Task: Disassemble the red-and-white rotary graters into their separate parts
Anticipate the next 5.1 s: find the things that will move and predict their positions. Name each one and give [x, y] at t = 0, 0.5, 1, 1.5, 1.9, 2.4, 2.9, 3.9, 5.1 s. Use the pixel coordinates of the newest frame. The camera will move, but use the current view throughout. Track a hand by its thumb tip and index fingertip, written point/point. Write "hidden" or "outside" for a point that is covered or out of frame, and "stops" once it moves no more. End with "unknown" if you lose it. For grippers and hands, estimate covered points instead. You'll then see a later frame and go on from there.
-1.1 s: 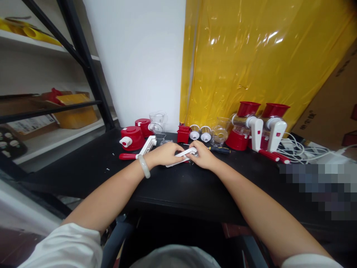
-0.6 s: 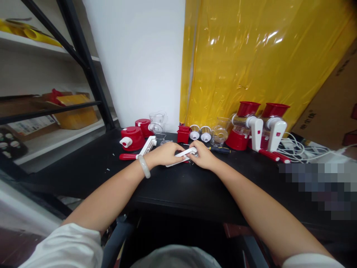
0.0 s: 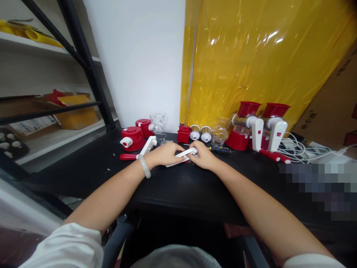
white crank handle with red grip: [182, 156] [182, 157] [182, 157] [157, 137] [147, 145] [147, 148] [147, 148] [144, 146] [144, 146]
clear plastic grater housing: [220, 133] [220, 133] [220, 133] [220, 133] [220, 133] [220, 133] [220, 133] [221, 130] [185, 113]
left hand: [187, 159]/[187, 158] [187, 160]/[187, 158] [187, 159]/[186, 159] [163, 136]/[158, 138] [146, 141]/[143, 140] [147, 143]/[143, 140] [151, 143]/[145, 140] [179, 138]/[179, 129] [175, 113]/[182, 114]
right hand: [189, 155]/[191, 152] [190, 155]/[190, 152] [189, 155]/[190, 152] [190, 149]/[191, 138] [190, 150]/[190, 139] [190, 150]/[190, 140] [190, 150]/[189, 141] [213, 133]/[229, 132] [196, 138]/[194, 125]

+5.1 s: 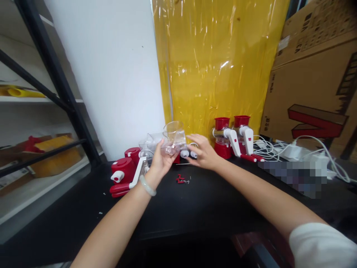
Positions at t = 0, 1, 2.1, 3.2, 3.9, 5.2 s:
clear plastic grater housing: [173, 139] [166, 149] [170, 151] hidden [170, 150] [169, 150]
black and yellow screwdriver: [189, 165] [208, 152] [212, 149] stops
left hand: [164, 139]/[171, 139] [154, 146]/[161, 146] [158, 147]/[166, 151] unknown
right hand: [187, 158]/[182, 147] [214, 149]/[216, 150] [221, 142]/[223, 146] [220, 140]/[220, 146] [219, 142]/[221, 149] [219, 142]/[222, 146]

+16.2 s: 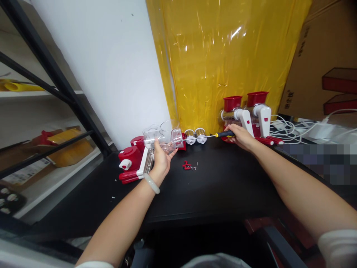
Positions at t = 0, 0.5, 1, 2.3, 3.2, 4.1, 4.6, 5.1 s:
right hand: [226, 125]/[227, 132] [229, 127]/[229, 127] [227, 129]/[228, 127] [226, 125]/[228, 130] [227, 127]/[229, 127] [229, 129]/[231, 125] [227, 124]/[227, 131] [231, 122]/[229, 129]

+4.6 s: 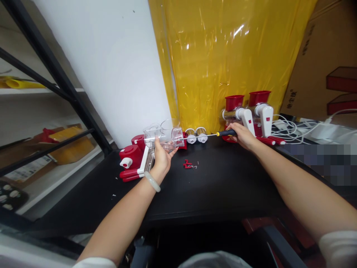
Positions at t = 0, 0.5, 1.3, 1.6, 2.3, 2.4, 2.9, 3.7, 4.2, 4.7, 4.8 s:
right hand: [228, 123]/[229, 130] [232, 121]/[231, 128] [231, 125]/[233, 124] [234, 118]/[230, 129] [234, 119]/[233, 126] [234, 118]/[230, 128] [231, 127]/[233, 123] [230, 121]/[229, 129] [232, 127]/[233, 124] stops

